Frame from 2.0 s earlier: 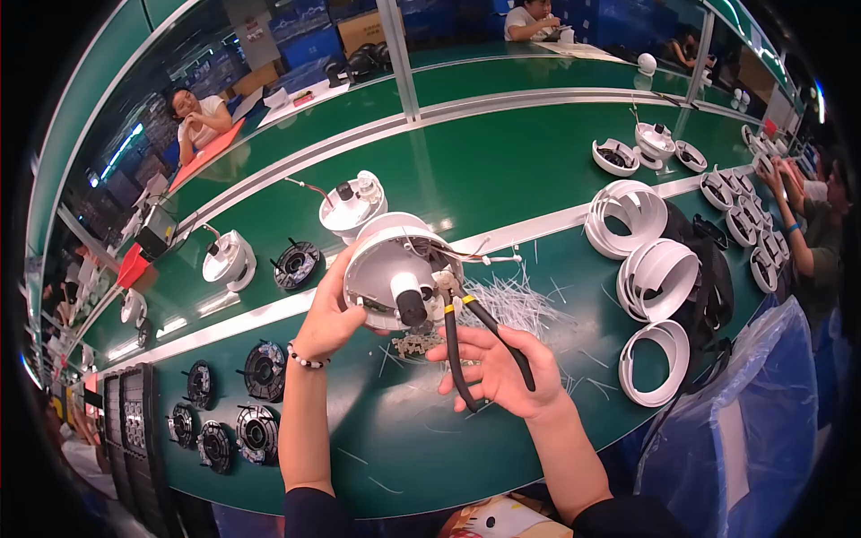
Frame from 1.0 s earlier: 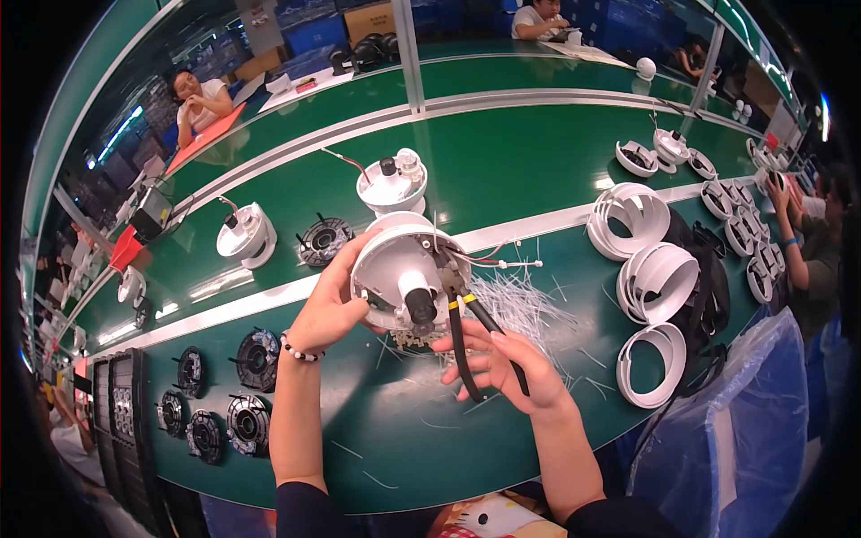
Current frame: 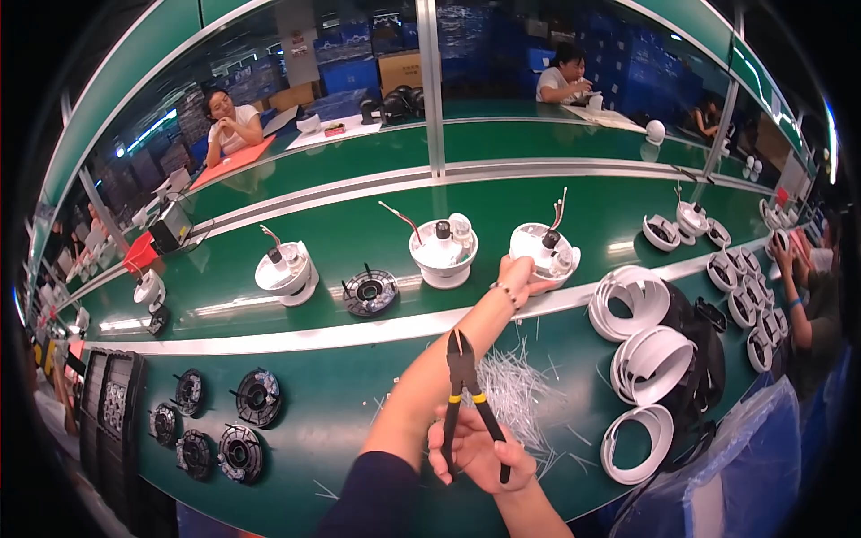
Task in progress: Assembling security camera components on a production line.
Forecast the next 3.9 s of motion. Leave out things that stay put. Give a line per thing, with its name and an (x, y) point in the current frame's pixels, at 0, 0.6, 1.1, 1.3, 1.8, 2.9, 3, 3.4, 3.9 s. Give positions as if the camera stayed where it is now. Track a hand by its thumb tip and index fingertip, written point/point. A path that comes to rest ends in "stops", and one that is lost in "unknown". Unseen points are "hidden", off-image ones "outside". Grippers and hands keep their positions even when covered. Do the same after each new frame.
black and yellow cutting pliers: (465, 393) (493, 382) (472, 391) (462, 391) (455, 377) (429, 396) (433, 394) (432, 390) (446, 381)
white camera body with wires: (543, 256) (596, 228) stops
white camera body with wires: (287, 273) (287, 273) (287, 273) (287, 273) (329, 267) (352, 391) (357, 388) (354, 358) (405, 256)
black disc with circuit board: (370, 293) (379, 290) (303, 361) (293, 372) stops
left hand: (532, 267)/(529, 257) (428, 300)/(424, 275) (313, 381)/(305, 369) (306, 389)/(291, 369) (352, 261)/(354, 260) (344, 397)/(350, 335) (345, 400)/(352, 337) (346, 376)/(342, 323) (420, 258)/(416, 237)
right hand: (505, 448)/(434, 408) (534, 433)/(456, 399) (512, 442)/(440, 407) (507, 441)/(433, 410) (493, 421)/(432, 395) (472, 415)/(410, 413) (465, 416)/(417, 412) (464, 415)/(417, 408) (486, 405)/(427, 390)

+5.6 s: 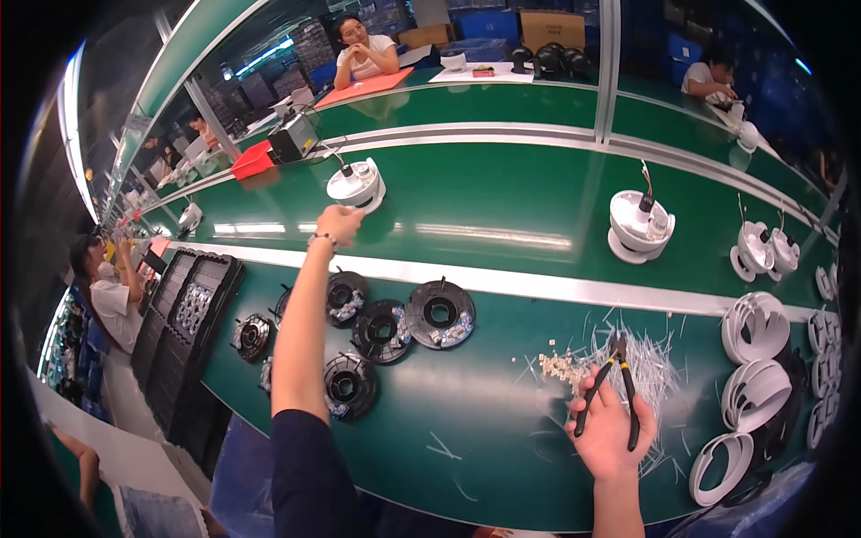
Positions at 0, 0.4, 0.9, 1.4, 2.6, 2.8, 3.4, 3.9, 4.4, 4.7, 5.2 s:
black and yellow cutting pliers: (618, 362) (598, 359) (590, 368) (587, 388) (594, 371) (642, 359) (641, 360) (661, 385) (629, 445) (560, 482) (525, 462)
white camera body with wires: (355, 186) (372, 175) (456, 170) (544, 343) (507, 272) (522, 220) (559, 205) (595, 208) stops
left hand: (363, 218)/(355, 222) (369, 186)/(375, 188) (423, 211)/(433, 194) (485, 359)/(482, 309) (487, 318)/(472, 260) (527, 278)/(504, 220) (575, 223)/(574, 227) (474, 510)/(446, 434) (586, 389)/(576, 334) (518, 353)/(524, 315) (465, 372)/(483, 348)
right hand: (642, 396)/(596, 369) (626, 406)/(578, 381) (619, 428)/(556, 394) (619, 427)/(552, 406) (603, 414)/(565, 389) (652, 408)/(607, 373) (660, 410)/(610, 369) (675, 452)/(613, 394) (626, 500)/(592, 451) (543, 523)/(560, 477) (537, 497)/(571, 466)

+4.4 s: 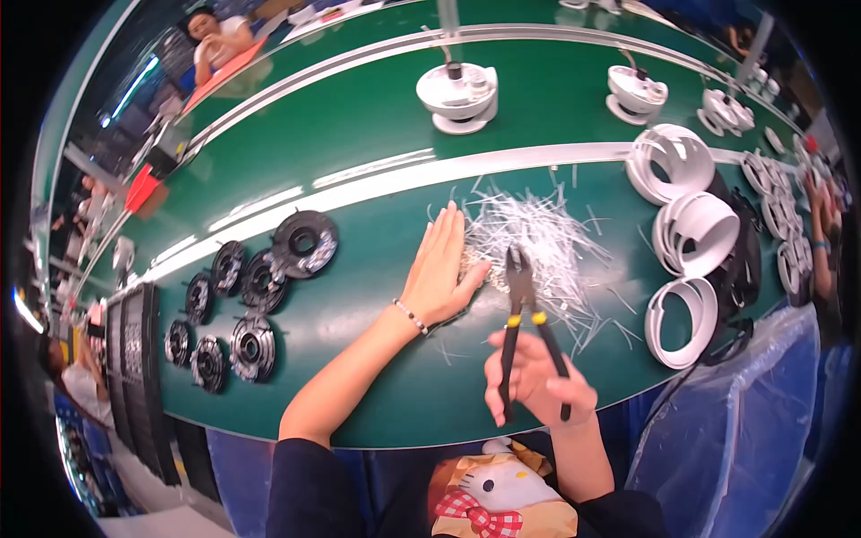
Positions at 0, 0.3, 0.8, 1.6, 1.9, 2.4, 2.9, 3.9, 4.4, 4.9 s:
black and yellow cutting pliers: (525, 316) (473, 380) (433, 366) stops
black disc with circuit board: (304, 243) (304, 243) (304, 243) (304, 243) (316, 231) (360, 264) (359, 271) (423, 291) (391, 312) (382, 310)
white plastic ring shell: (681, 320) (681, 320) (681, 320) (698, 322) (692, 316) (475, 358) (434, 366) (423, 291) (393, 313) (383, 309)
left hand: (482, 269)/(450, 213) (381, 250)/(377, 210) (343, 289)/(347, 257) (305, 228)/(292, 205) (304, 222)/(296, 208) (339, 267)/(332, 254) (341, 276)/(334, 263) (341, 277)/(419, 256) (319, 281)/(411, 267) (337, 298)/(403, 267)
right hand: (552, 388)/(492, 334) (479, 432)/(478, 374) (464, 402)/(484, 358) (676, 330)/(678, 331) (675, 321)/(678, 325) (443, 386)/(465, 394) (436, 399)/(444, 307) (416, 348)/(468, 226) (396, 377)/(420, 245) (384, 366)/(415, 237)

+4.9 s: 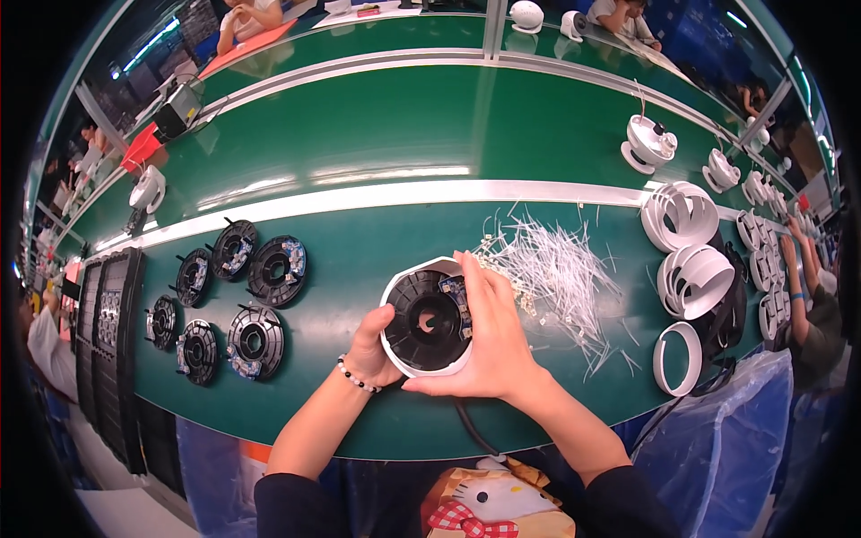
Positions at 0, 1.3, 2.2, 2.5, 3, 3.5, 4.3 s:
black disc with circuit board: (428, 321) (422, 310) (403, 286) (454, 330) (471, 336) (467, 161) (533, 142)
white plastic ring shell: (430, 320) (423, 312) (401, 289) (456, 338) (473, 343) (488, 159) (533, 142)
white plastic ring shell: (677, 359) (677, 359) (677, 359) (677, 359) (677, 359) (677, 359) (481, 399)
left hand: (382, 304)/(441, 280) (375, 304)/(431, 276) (327, 284)/(375, 255) (416, 304)/(443, 287) (427, 308)/(450, 294) (350, 159)/(380, 153) (275, 252)/(262, 215)
right hand: (415, 379)/(472, 253) (401, 377)/(461, 258) (449, 333)/(444, 293) (488, 285)/(477, 281) (468, 292)/(481, 289) (653, 383)/(672, 367) (455, 438)/(456, 426)

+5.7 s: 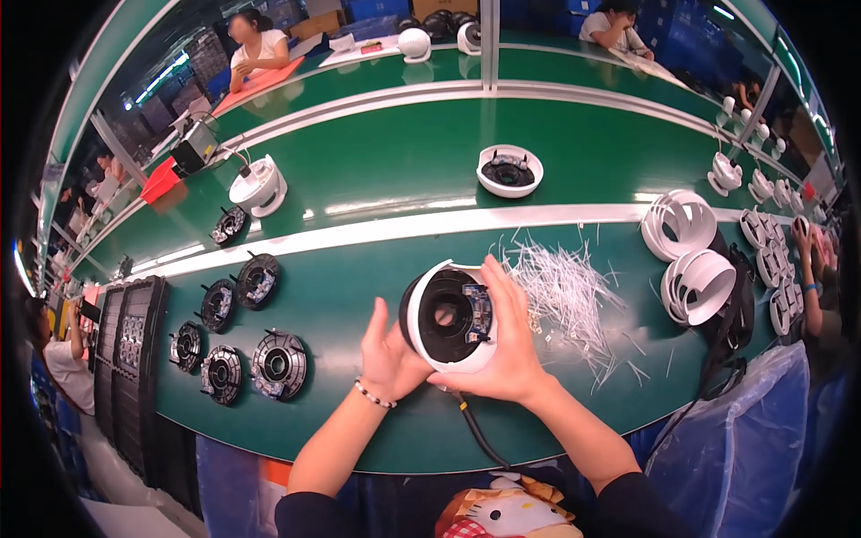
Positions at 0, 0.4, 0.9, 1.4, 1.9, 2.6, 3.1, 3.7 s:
black disc with circuit board: (444, 315) (433, 336) (436, 351) (435, 345) (430, 340) (419, 333) (433, 318) (455, 167)
white plastic ring shell: (452, 317) (440, 338) (437, 353) (436, 347) (432, 343) (420, 330) (436, 318) (455, 167)
left hand: (380, 296)/(440, 287) (392, 306)/(439, 296) (373, 308)/(448, 310) (389, 325)/(442, 307) (385, 324)/(438, 304) (374, 300)/(426, 301) (388, 289)/(422, 295) (436, 163)/(433, 168)
right hand: (437, 376)/(484, 266) (442, 400)/(461, 287) (452, 410)/(445, 302) (448, 405)/(451, 289) (443, 399)/(456, 285) (453, 364)/(442, 341) (473, 353)/(468, 318) (499, 458)/(506, 389)

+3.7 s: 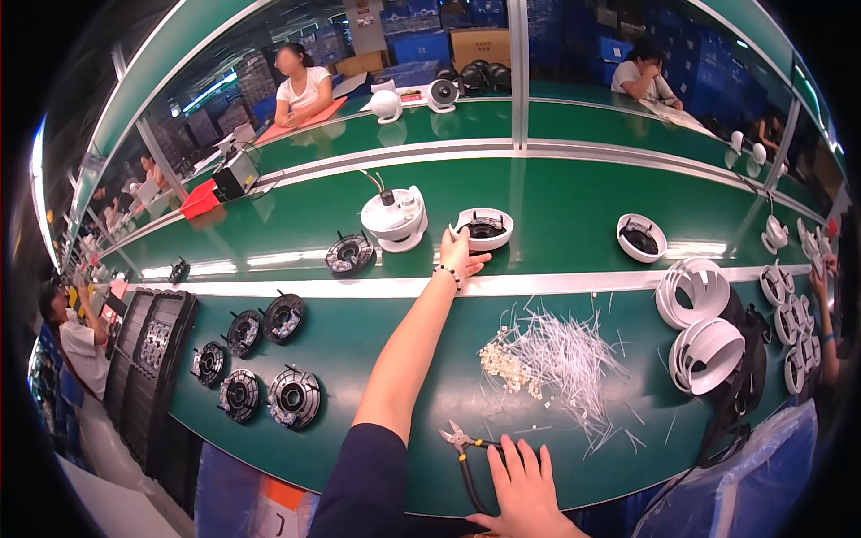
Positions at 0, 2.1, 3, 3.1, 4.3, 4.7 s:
black and yellow cutting pliers: (468, 448) (582, 331) (516, 394) (479, 428) (421, 435) (421, 435)
white camera body with wires: (394, 218) (506, 264) (583, 220) stops
black disc with circuit board: (482, 230) (638, 243) stops
black disc with circuit board: (350, 254) (350, 254) (350, 254) (451, 250) (387, 297) (420, 313)
white plastic ring shell: (482, 230) (638, 243) stops
left hand: (464, 225)/(462, 228) (478, 300)/(461, 246) (470, 216)/(467, 217) (456, 231)/(442, 214) (380, 298)/(385, 292) (395, 314)/(394, 304)
right hand: (487, 509)/(502, 448) (581, 369)/(600, 337) (540, 421)/(543, 377) (513, 448)/(504, 406) (589, 399)/(594, 375) (745, 339)/(749, 326)

